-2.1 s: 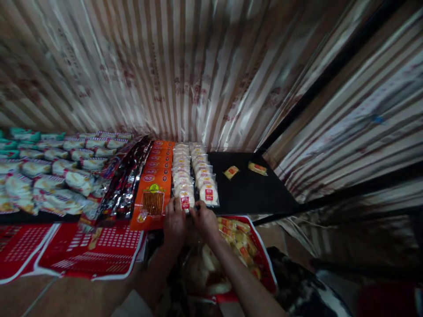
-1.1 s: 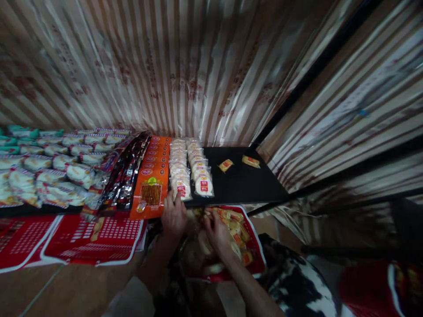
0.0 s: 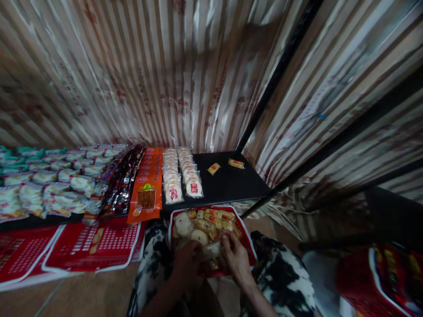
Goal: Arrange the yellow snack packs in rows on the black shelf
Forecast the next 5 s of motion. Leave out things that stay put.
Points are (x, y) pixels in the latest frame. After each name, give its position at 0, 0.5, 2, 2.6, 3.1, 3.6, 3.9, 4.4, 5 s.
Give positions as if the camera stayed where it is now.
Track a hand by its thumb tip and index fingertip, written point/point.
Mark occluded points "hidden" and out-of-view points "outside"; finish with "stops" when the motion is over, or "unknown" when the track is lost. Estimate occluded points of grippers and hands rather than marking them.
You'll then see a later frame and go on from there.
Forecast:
round rice cracker pack with red label: (211, 252) (203, 235) (179, 203) (175, 201) (174, 194) stops
left hand: (199, 252)/(203, 252) (193, 241)/(200, 244) (171, 202)/(165, 194) (168, 203)/(167, 194) (168, 198)/(167, 189) (170, 196)/(169, 188) (172, 199)/(173, 192) (193, 246)/(199, 236) (198, 249)/(201, 240)
right hand: (224, 235)/(221, 233) (211, 223)/(209, 224) unknown

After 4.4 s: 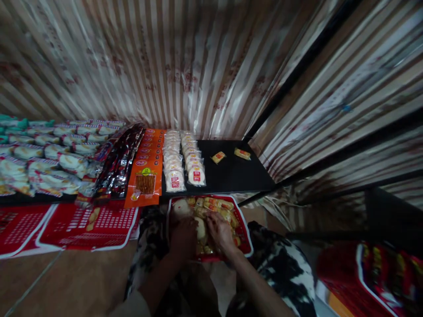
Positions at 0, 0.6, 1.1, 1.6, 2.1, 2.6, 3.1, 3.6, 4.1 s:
round rice cracker pack with red label: (199, 229) (202, 228) (203, 222) (204, 212) (206, 194) (198, 181) (196, 174) (194, 170) (195, 169)
left hand: (192, 232)/(199, 223) (197, 235)/(201, 227) (201, 213)/(201, 216) (200, 213)/(200, 205) (200, 191)/(198, 180) (199, 197)/(200, 187) (199, 192)/(199, 180) (197, 184)/(195, 173) (199, 189)/(200, 179)
right hand: (209, 218)/(204, 216) (212, 226)/(205, 223) (211, 222)/(211, 217) (213, 217)/(212, 213) (210, 198)/(210, 194) (204, 185)/(205, 182) (202, 177)/(202, 172) (200, 172)/(201, 167) (207, 177)/(205, 171)

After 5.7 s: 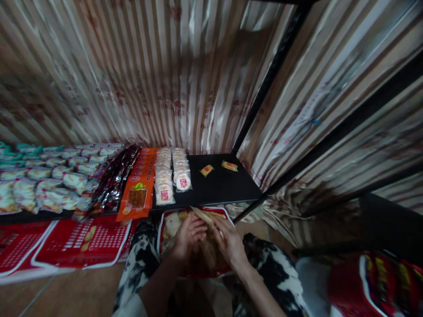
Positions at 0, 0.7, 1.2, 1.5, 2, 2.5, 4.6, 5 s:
round rice cracker pack with red label: (202, 217) (199, 215) (199, 208) (192, 206) (187, 192) (184, 189) stops
round rice cracker pack with red label: hidden hidden hidden hidden hidden hidden (207, 238) (193, 223)
left hand: (191, 215)/(200, 218) (191, 213)/(196, 210) unknown
right hand: (214, 227)/(208, 217) (197, 229)/(200, 216) (207, 206)/(203, 206) (197, 206)/(197, 204) (192, 192)/(191, 187) (191, 189)/(190, 184) unknown

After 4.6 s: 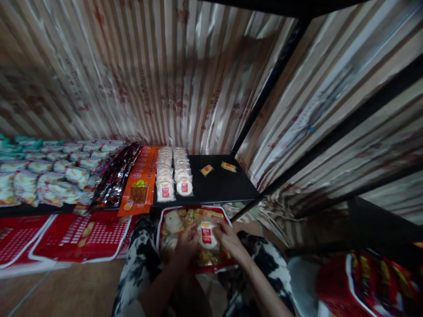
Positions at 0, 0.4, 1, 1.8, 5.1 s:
round rice cracker pack with red label: (207, 234) (194, 219) (189, 197) (185, 190) (184, 188)
left hand: (201, 233)/(198, 226) (190, 216)/(186, 215) (184, 201)/(180, 194) (186, 205)/(187, 194) (160, 149)/(162, 150)

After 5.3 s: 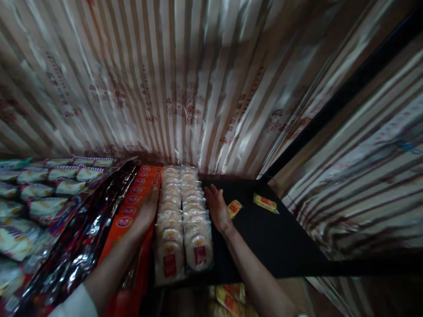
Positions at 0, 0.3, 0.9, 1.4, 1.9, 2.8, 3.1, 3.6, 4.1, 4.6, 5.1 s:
round rice cracker pack with red label: hidden hidden hidden hidden hidden hidden outside outside outside (201, 272) (197, 259)
left hand: (157, 186)/(160, 184) (158, 242)/(161, 232) (177, 306)/(184, 289) outside/(187, 307) outside outside/(183, 303) outside outside unknown
right hand: (223, 188)/(212, 183) (238, 232)/(225, 216) (228, 258)/(219, 237) outside outside outside outside outside outside (209, 276)/(208, 275) (204, 260)/(206, 259)

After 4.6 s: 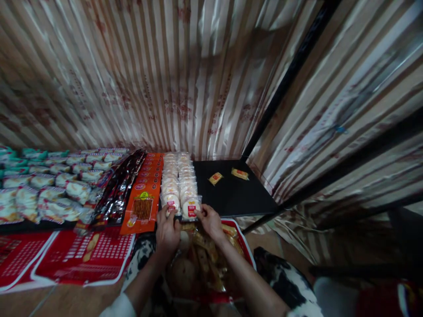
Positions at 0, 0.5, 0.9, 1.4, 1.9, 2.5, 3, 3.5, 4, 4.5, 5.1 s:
round rice cracker pack with red label: (192, 210) (190, 205) (190, 202) stops
round rice cracker pack with red label: hidden hidden hidden hidden (181, 241) (182, 243) (177, 234) (174, 227) (169, 208) (170, 207) (171, 203)
left hand: (175, 221)/(177, 211) (174, 219)/(176, 208) (173, 217)/(176, 207) (173, 219)/(175, 208) (178, 258)/(180, 248) (178, 243)/(181, 241) unknown
right hand: (196, 210)/(197, 212) (194, 205)/(196, 206) (194, 202)/(196, 201) (195, 202)/(200, 196) (191, 250)/(187, 246) (184, 239)/(180, 239) (191, 233)/(192, 226) (180, 230)/(180, 227) (175, 211)/(174, 210) (190, 203)/(191, 193) (190, 202)/(191, 193)

